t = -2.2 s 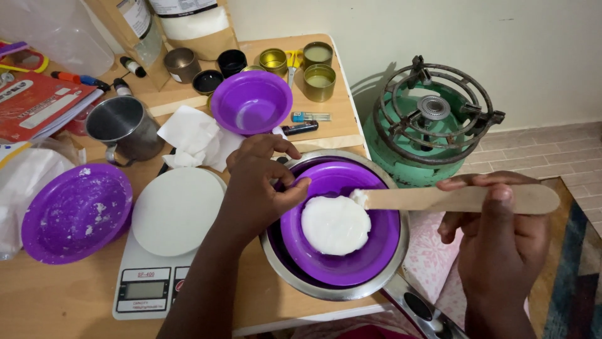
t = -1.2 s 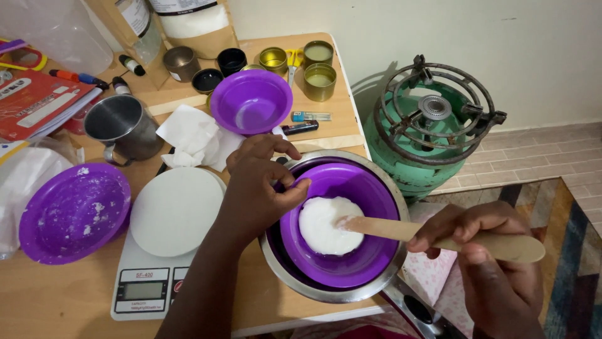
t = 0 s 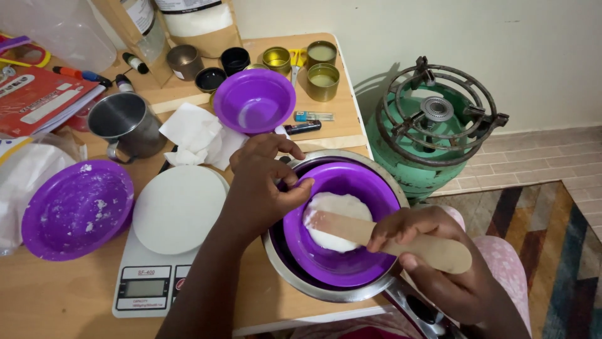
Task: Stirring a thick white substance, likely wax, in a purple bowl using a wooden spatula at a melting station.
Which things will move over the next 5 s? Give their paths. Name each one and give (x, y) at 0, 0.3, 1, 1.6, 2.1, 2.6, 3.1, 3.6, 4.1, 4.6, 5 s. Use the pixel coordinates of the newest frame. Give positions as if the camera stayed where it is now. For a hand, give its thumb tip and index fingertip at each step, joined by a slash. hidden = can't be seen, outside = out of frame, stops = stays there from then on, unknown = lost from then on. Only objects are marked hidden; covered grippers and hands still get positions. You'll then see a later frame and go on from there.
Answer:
wooden spatula: (386, 238) (390, 230) (424, 224) (383, 253) (387, 264) (428, 266) (424, 259) (400, 245) (436, 246) (433, 260) (396, 243)
white wax lump: (339, 221) (338, 224) (338, 233) (335, 229) (336, 232) (334, 231) (334, 225) (337, 228) (332, 235) (324, 221) (337, 228)
right hand: (407, 253)/(398, 241) (407, 244)/(403, 231) (436, 234)/(435, 222) (378, 294)/(369, 260) (387, 304)/(375, 271) (459, 297)/(440, 281) (456, 277)/(473, 252) (414, 273)/(426, 260) (449, 261)/(464, 243) (457, 276)/(456, 250) (400, 272)/(397, 265)

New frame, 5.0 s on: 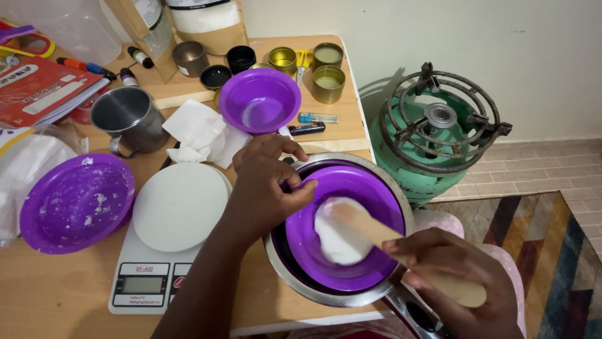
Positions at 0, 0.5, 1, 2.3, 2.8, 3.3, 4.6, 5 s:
wooden spatula: (403, 249) (449, 258) (430, 277) (463, 268) (434, 271) (413, 255) (426, 264) (446, 268)
white wax lump: (343, 231) (331, 233) (335, 227) (338, 224) (335, 227) (336, 226) (332, 222) (337, 225)
right hand: (406, 278)/(403, 270) (459, 266)/(458, 261) (445, 284)/(425, 272) (498, 297)/(471, 276) (462, 293)/(440, 280) (431, 280)/(419, 267) (448, 288)/(432, 275) (478, 294)/(461, 280)

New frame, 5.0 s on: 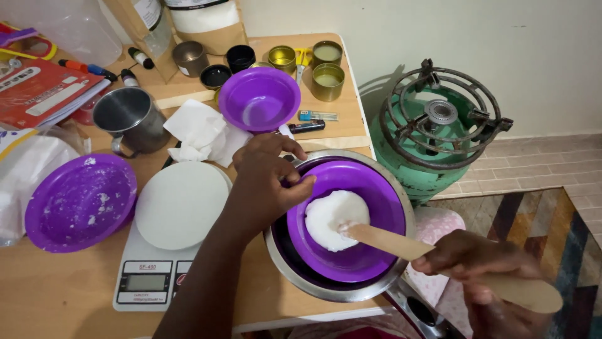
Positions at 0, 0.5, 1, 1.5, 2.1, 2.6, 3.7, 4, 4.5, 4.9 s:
wooden spatula: (444, 261) (463, 231) (452, 235) (470, 213) (452, 204) (471, 228) (447, 212) (449, 216) (469, 234) (486, 250)
purple plastic bowl: (346, 221) (346, 222) (353, 226) (349, 235) stops
white wax lump: (337, 220) (340, 220) (348, 224) (341, 237) (338, 243) (343, 234) (332, 239) (331, 238) (342, 233) (342, 234)
left hand: (312, 183)/(289, 199) (313, 183)/(291, 197) (323, 191)/(296, 200) (325, 194)/(293, 203) (322, 197)/(287, 204) stops
right hand: (476, 286)/(460, 273) (506, 249)/(498, 220) (484, 254)/(460, 225) (527, 210)/(505, 200) (499, 190)/(475, 189) (497, 231)/(484, 200) (476, 199)/(459, 194) (470, 209)/(453, 201) (479, 244)/(470, 210) (510, 264)/(517, 240)

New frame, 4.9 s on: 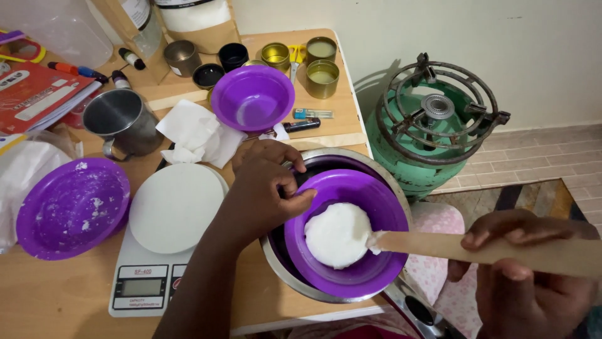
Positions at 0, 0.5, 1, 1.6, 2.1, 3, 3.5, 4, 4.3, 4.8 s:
wooden spatula: (484, 250) (463, 265) (454, 280) (479, 285) (481, 279) (477, 268) (472, 257) (472, 251) (470, 253) (460, 222)
white wax lump: (338, 235) (339, 235) (338, 228) (339, 225) (339, 221) (337, 217) (335, 214) (335, 217) (341, 234) (343, 234)
right hand: (509, 264)/(517, 239) (462, 283)/(478, 257) (440, 301)/(459, 275) (494, 317)/(503, 279) (486, 296)/(525, 283) (574, 310)/(524, 277) (475, 293)/(520, 260) (505, 285)/(512, 251) (485, 256)/(512, 255) (495, 229)/(485, 207)

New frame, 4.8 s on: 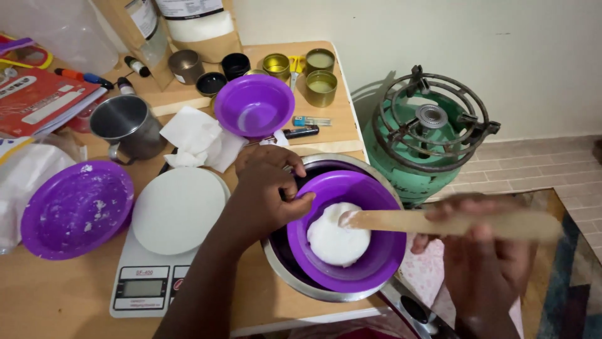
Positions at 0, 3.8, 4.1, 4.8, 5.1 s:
wooden spatula: (447, 222) (392, 203) (392, 203) (476, 233) (457, 241)
right hand: (479, 229)/(470, 209) (522, 302)/(500, 261) (519, 192)/(510, 174) (550, 247)/(531, 220) (497, 256)/(500, 200)

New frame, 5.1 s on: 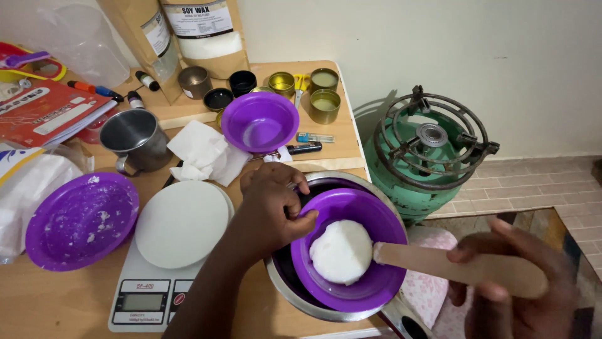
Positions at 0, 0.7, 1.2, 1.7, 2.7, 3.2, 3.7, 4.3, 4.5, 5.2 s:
wooden spatula: (456, 266) (474, 252) (489, 251) (478, 252) (457, 249) (477, 250) (482, 250) (481, 251) (473, 251) (453, 274)
right hand: (495, 281)/(498, 224) (551, 251)/(525, 232) (578, 263)/(553, 241) (560, 271)/(542, 230) (522, 249)/(492, 219) (566, 249)/(532, 226) (581, 257)/(542, 229) (572, 263)/(538, 235) (555, 258)/(526, 229) (515, 288)/(485, 261)

